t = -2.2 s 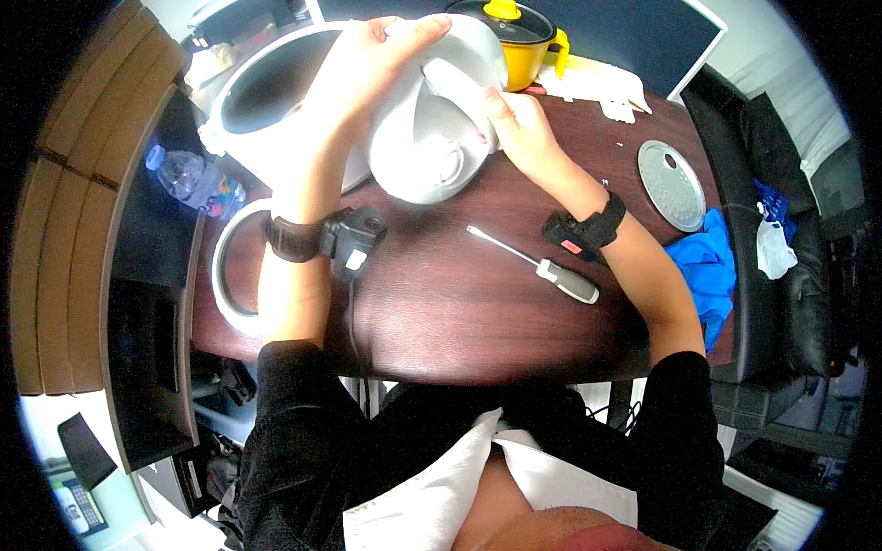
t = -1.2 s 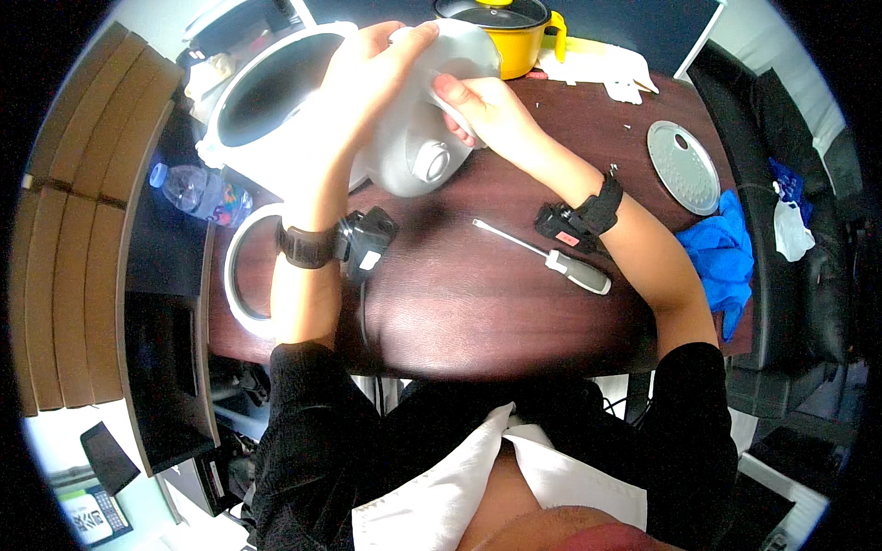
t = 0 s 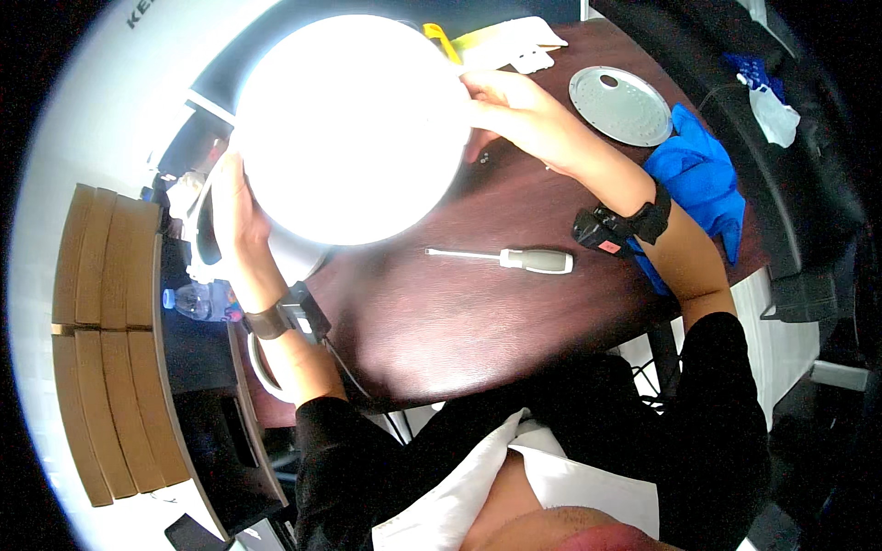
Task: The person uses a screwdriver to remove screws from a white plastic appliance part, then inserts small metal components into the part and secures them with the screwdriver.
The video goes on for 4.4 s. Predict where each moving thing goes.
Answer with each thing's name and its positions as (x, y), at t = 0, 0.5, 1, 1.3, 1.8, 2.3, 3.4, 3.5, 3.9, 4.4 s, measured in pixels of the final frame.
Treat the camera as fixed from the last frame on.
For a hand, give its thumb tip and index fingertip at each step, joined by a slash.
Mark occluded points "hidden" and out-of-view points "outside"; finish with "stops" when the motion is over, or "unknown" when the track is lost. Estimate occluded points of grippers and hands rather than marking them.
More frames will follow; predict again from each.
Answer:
white plastic rice cooker lid: (353, 131) (347, 125) (333, 196) (332, 180) (372, 176) (355, 166) (366, 163) stops
small silver screw: hidden hidden hidden hidden hidden (556, 166) (387, 127) (349, 136) (341, 135) (341, 138)
left hand: (233, 137)/(247, 132) (215, 142)/(231, 135) (164, 218)/(204, 177) (183, 169)/(221, 127) (280, 177)/(290, 166) (290, 135)/(291, 120) (317, 128)/(310, 120) (318, 127)/(310, 124) (325, 123)/(310, 115) (327, 124)/(313, 114)
right hand: (449, 105)/(438, 113) (433, 151)/(440, 115) (449, 196)/(451, 163) (463, 179)/(455, 166) (470, 187)/(454, 167) (560, 142)/(572, 136) (400, 130)/(404, 125) (362, 139)/(367, 131) (352, 137)/(359, 130) (353, 137)/(358, 127)

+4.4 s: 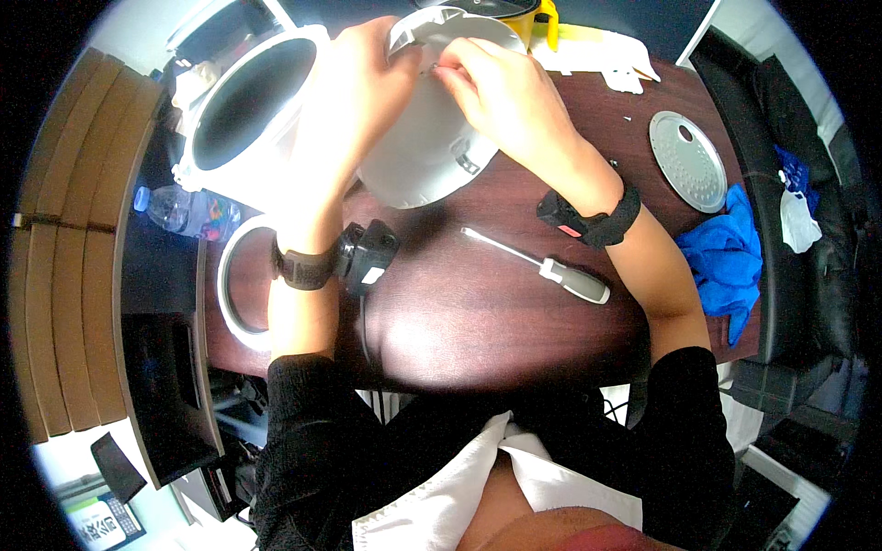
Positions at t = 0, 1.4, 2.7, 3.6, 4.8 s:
white plastic rice cooker lid: (436, 113) (433, 120) (474, 80) (460, 77) (463, 79)
left hand: (418, 47)/(402, 29) (430, 45)/(416, 39) (487, 9)/outside (465, 21)/(457, 4) (461, 23)/(452, 6)
right hand: (442, 74)/(452, 65) (445, 74)/(463, 83) (490, 41)/(506, 33) (476, 40)/(486, 50) (472, 44)/(486, 44)

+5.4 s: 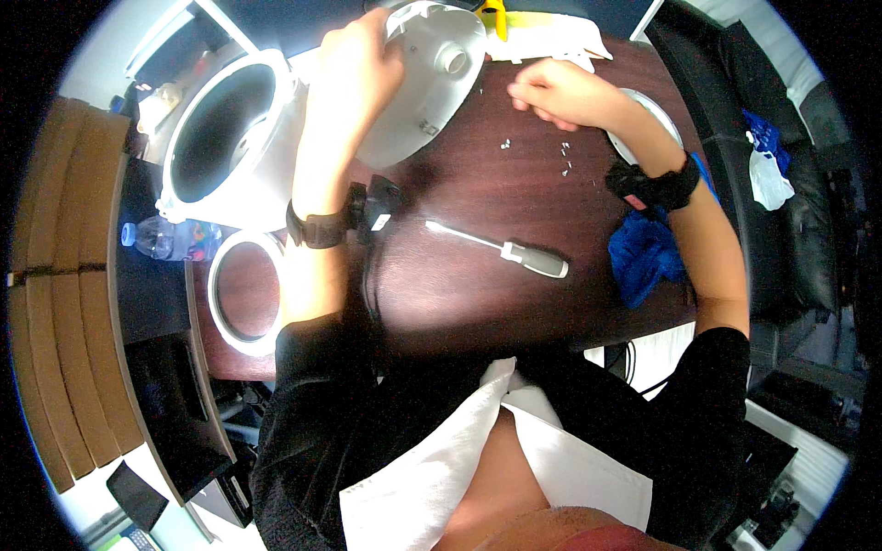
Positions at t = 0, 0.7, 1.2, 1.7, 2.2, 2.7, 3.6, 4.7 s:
small silver screw: (568, 164) (568, 164) (562, 161) (497, 112) (398, 57) (394, 59) hidden hidden
left hand: (400, 35)/(391, 17) (389, 34)/(381, 17) (380, 35)/(379, 19) (389, 37)/(380, 21) (386, 35)/(373, 21) (391, 38)/(377, 25) (391, 37)/(378, 23) (387, 39)/(378, 33)
right hand: (510, 90)/(525, 108) (574, 145)/(589, 150) (569, 160)/(588, 167) (515, 110)/(523, 114) (400, 64)/(395, 68) (396, 60)/(388, 75) (401, 66)/(410, 62) (395, 61)/(394, 84)

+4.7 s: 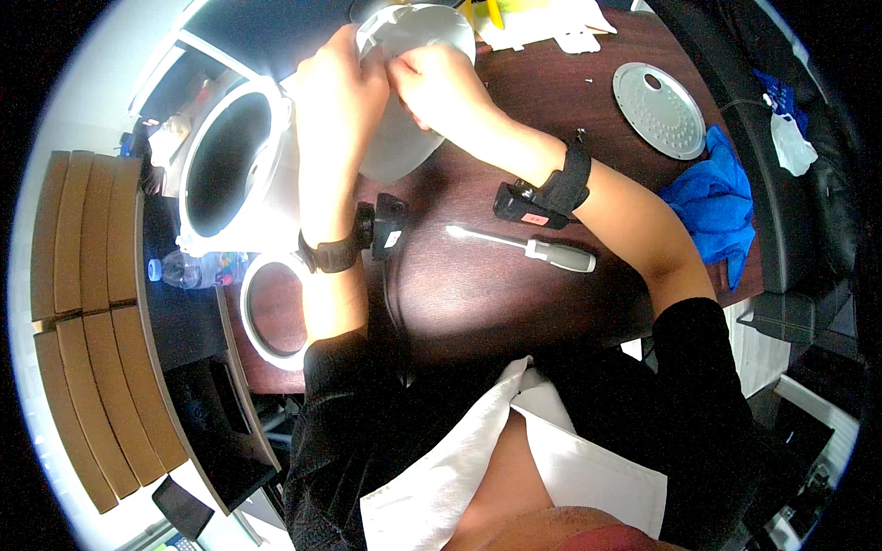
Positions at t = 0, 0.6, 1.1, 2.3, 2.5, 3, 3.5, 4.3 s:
right hand: (389, 68)/(393, 92) (388, 67)/(392, 91) (398, 78)/(407, 73) (387, 70)/(393, 88) (388, 66)/(380, 94) (394, 79)/(403, 74) (395, 68)/(399, 95) (400, 71)/(404, 95)

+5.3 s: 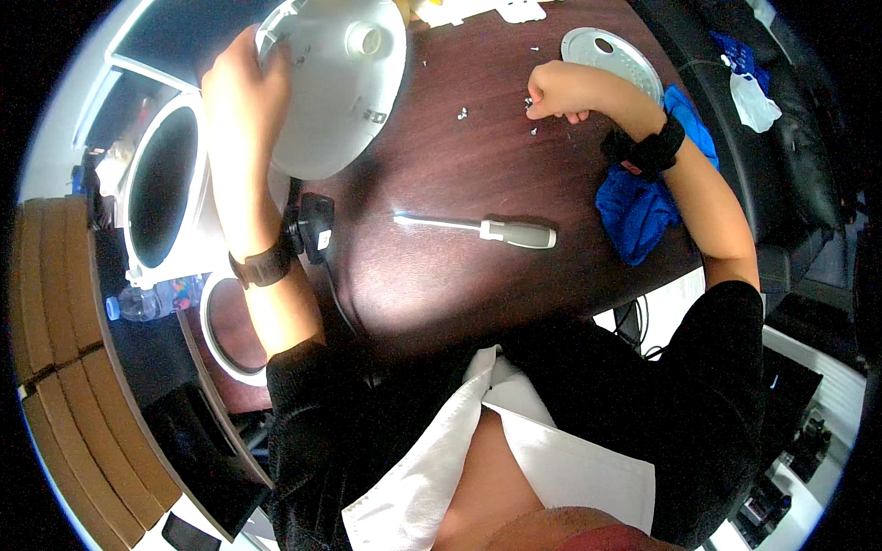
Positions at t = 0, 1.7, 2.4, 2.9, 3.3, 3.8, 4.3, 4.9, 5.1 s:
small silver screw: (528, 110) (367, 107) (364, 100) stops
right hand: (532, 108)/(552, 104) (370, 108)/(377, 107) (372, 101)/(368, 96) (367, 98)/(368, 93) (364, 98)/(372, 97) (365, 99)/(367, 94) (368, 100)/(372, 94) (371, 99)/(380, 96) (371, 99)/(379, 95)

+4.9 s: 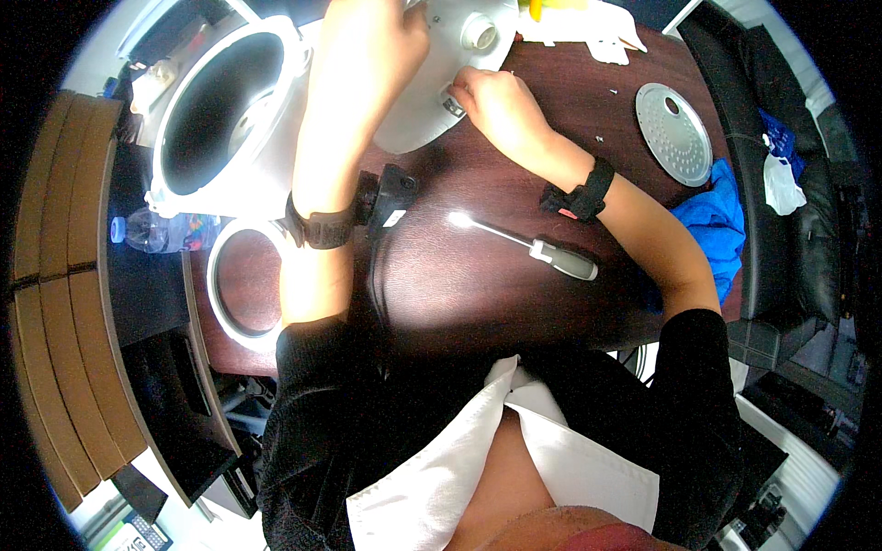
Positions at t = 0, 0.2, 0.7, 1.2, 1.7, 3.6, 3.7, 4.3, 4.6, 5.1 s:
right hand: (455, 91)/(463, 90) (455, 91)/(463, 90) (458, 93)/(464, 87) (453, 91)/(459, 87) (453, 88)/(457, 87) (447, 87)/(448, 101) (447, 86)/(445, 101) (448, 90)/(449, 105) (450, 89)/(449, 98) (452, 91)/(454, 91)

